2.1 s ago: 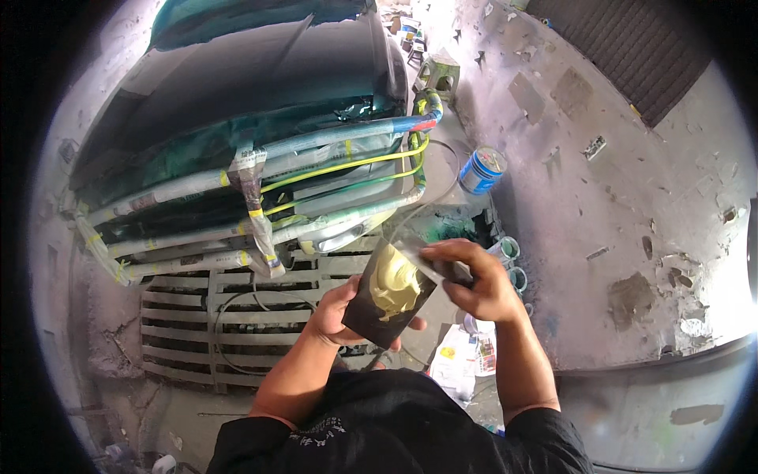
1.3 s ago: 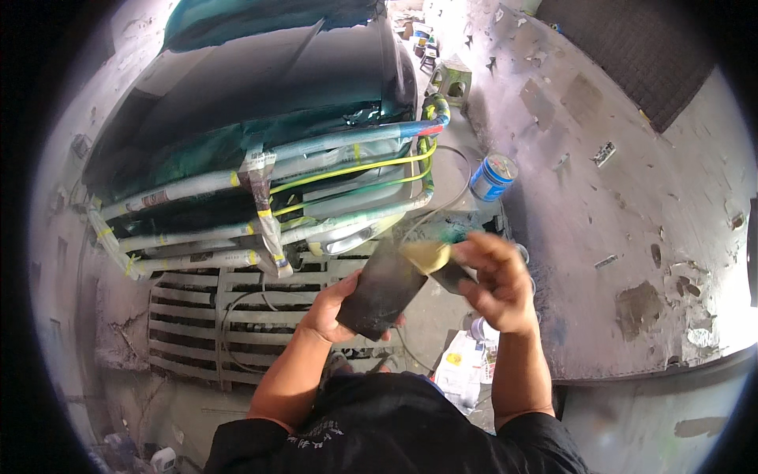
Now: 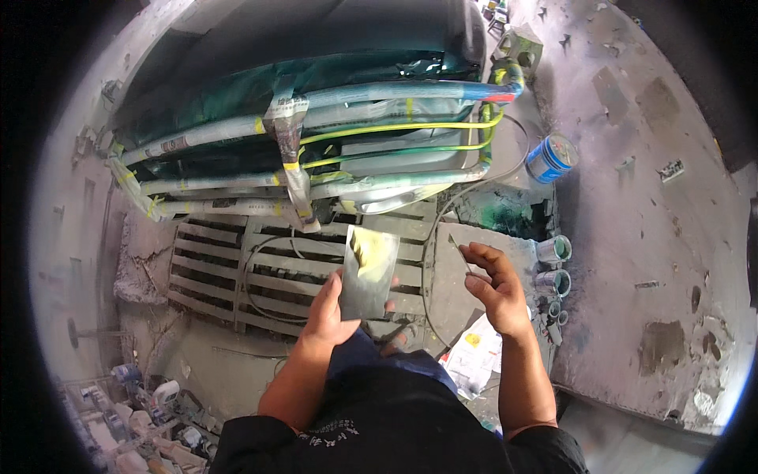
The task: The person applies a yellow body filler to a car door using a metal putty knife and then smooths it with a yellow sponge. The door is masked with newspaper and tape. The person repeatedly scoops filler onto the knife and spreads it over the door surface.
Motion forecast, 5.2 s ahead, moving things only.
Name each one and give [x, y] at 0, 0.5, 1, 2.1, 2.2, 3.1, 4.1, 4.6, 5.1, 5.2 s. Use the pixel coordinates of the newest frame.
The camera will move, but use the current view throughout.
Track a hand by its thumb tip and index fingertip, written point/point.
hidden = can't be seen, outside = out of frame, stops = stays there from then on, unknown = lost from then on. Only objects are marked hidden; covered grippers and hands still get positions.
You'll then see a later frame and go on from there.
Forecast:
metal scraper plate with yellow filler: [368, 273] [332, 281] [341, 307] [337, 301] [337, 300] [338, 302] stops
metal putty knife with black grip: [461, 255] [393, 192] [358, 175] hidden hidden hidden hidden hidden hidden hidden
left hand: [331, 273]/[372, 257] [306, 273]/[343, 273] [320, 297]/[351, 304] [314, 291]/[348, 301] [314, 290]/[348, 300] [316, 294]/[347, 303] [317, 290]/[348, 302] stops
right hand: [469, 283]/[472, 246] [399, 212]/[395, 189] [368, 187]/[362, 167] [347, 172]/[353, 152] [346, 171]/[352, 152] [346, 166]/[347, 150] [361, 169]/[364, 151] [365, 168]/[369, 154] [380, 164]/[379, 151] [380, 165]/[378, 154]

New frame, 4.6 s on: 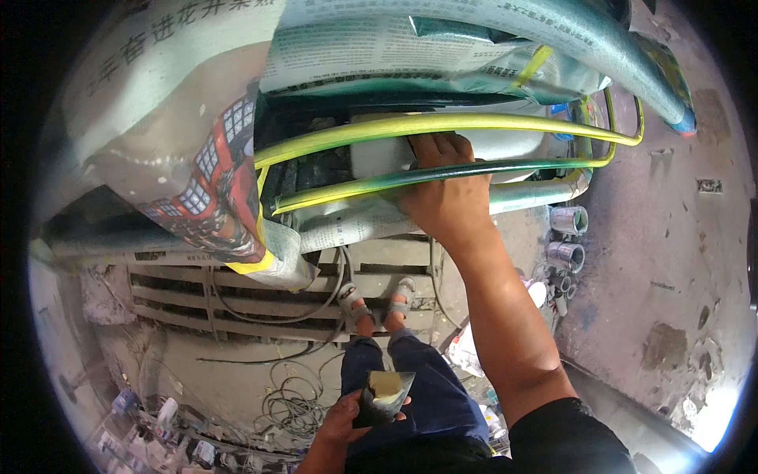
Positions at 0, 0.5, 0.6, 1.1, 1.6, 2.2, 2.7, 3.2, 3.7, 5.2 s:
left hand: [353, 398]/[392, 383] [357, 399]/[394, 385] [357, 398]/[394, 384] [360, 398]/[395, 383] [362, 399]/[403, 386] [366, 399]/[401, 381] [370, 393]/[403, 382] [359, 399]/[398, 384] [351, 401]/[391, 387] [352, 398]/[390, 385]
right hand: [407, 169]/[415, 139] [432, 158]/[430, 130] [432, 160]/[428, 136] [445, 158]/[443, 128] [447, 171]/[442, 148] [458, 155]/[455, 126] [437, 170]/[434, 140] [382, 167]/[383, 131] [360, 169]/[366, 133] [360, 170]/[362, 142]

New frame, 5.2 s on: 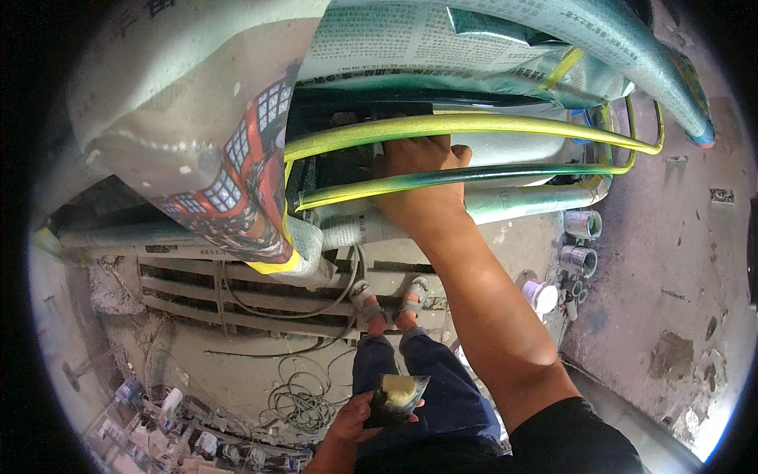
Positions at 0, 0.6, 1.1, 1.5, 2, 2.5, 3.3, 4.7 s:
metal putty knife with black grip: hidden [390, 154] [398, 148] [393, 151] [395, 146] [421, 155] hidden [479, 149]
right hand: [383, 168]/[385, 139] [391, 171]/[391, 139] [401, 160]/[400, 127] [399, 173]/[397, 137] [402, 166]/[396, 134] [423, 181]/[423, 148] [438, 157]/[435, 128] [481, 174]/[479, 146]

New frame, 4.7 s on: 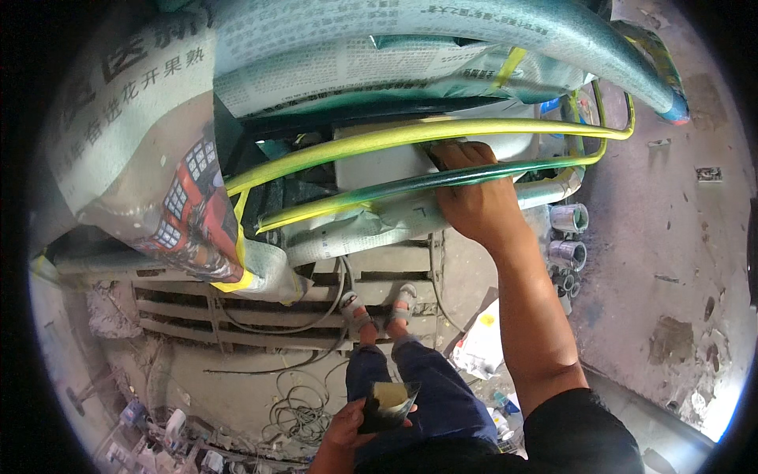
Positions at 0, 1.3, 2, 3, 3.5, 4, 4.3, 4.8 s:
metal scraper plate with yellow filler: [388, 406] [374, 361] [381, 317] [385, 379] [374, 381] [365, 381] [371, 382] [382, 383]
metal putty knife with black grip: [438, 154] [480, 194] [433, 349] [362, 160] [358, 133] [335, 178] [344, 172] [338, 165]
left hand: [358, 409]/[394, 389] [354, 379]/[376, 336] [387, 352]/[373, 314] [378, 395]/[376, 358] [363, 399]/[361, 365] [354, 398]/[353, 363] [359, 398]/[359, 363] [373, 399]/[370, 365]
right hand: [442, 179]/[438, 151] [484, 237]/[476, 199] [465, 383]/[449, 374] [365, 195]/[362, 167] [349, 187]/[348, 153] [366, 215]/[348, 187] [377, 201]/[359, 179] [379, 186]/[354, 167]

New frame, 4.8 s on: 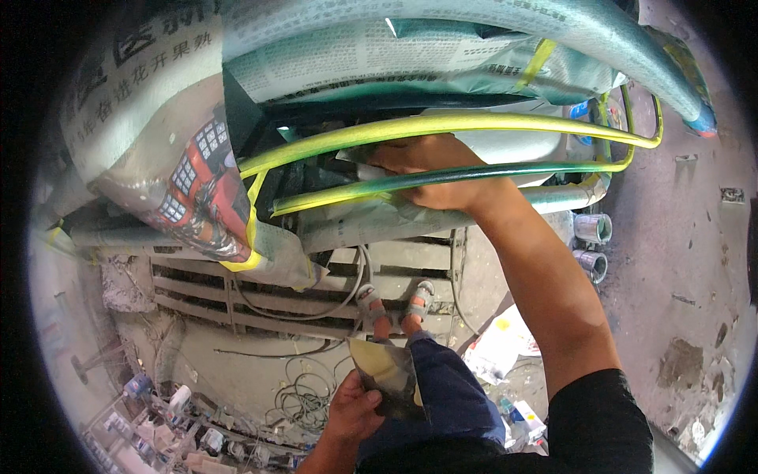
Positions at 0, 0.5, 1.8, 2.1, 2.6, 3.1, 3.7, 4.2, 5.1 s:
metal scraper plate with yellow filler: [387, 378] [399, 378] [409, 374] [409, 374] [410, 375] [408, 376] [402, 377] [408, 375] [398, 339]
metal putty knife with black grip: [360, 155] [414, 146] [489, 148] [467, 147] [508, 145] [390, 159] [413, 157] [482, 151] [522, 256]
left hand: [376, 393]/[377, 359] [386, 395]/[388, 360] [397, 391]/[404, 357] [397, 390]/[404, 356] [398, 390]/[404, 355] [397, 394]/[401, 359] [391, 393]/[399, 361] [397, 389]/[405, 357] [397, 360]/[394, 316]
right hand: [400, 179]/[375, 158] [451, 175]/[427, 152] [515, 183]/[506, 162] [498, 179]/[486, 156] [530, 173]/[520, 153] [430, 195]/[404, 171] [446, 187]/[425, 167] [514, 183]/[497, 163] [536, 309]/[528, 285]

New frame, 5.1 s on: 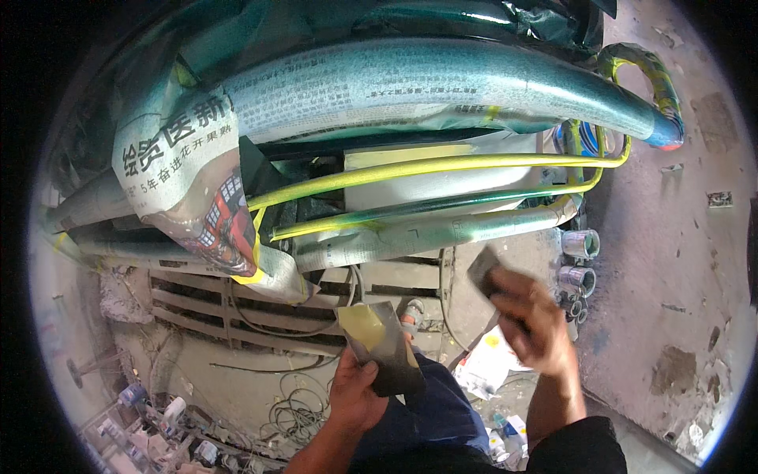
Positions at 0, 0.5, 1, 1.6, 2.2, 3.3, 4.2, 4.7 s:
metal scraper plate with yellow filler: [379, 347] [366, 340] [362, 358] [361, 343] [369, 378] [384, 390] [390, 394] [383, 394]
metal putty knife with black grip: [489, 275] [441, 335] [443, 333] [407, 362] [405, 230] [339, 197] [335, 193] [332, 198]
left hand: [378, 365]/[376, 328] [366, 362]/[356, 327] [355, 374]/[357, 339] [358, 363]/[349, 334] [362, 397]/[358, 372] [374, 405]/[373, 385] stops
right hand: [503, 322]/[494, 300] [456, 373]/[449, 359] [481, 337]/[456, 315] [427, 392]/[422, 374] [423, 270]/[417, 246] [374, 224]/[359, 207] [378, 208]/[359, 195] [374, 220]/[358, 208]

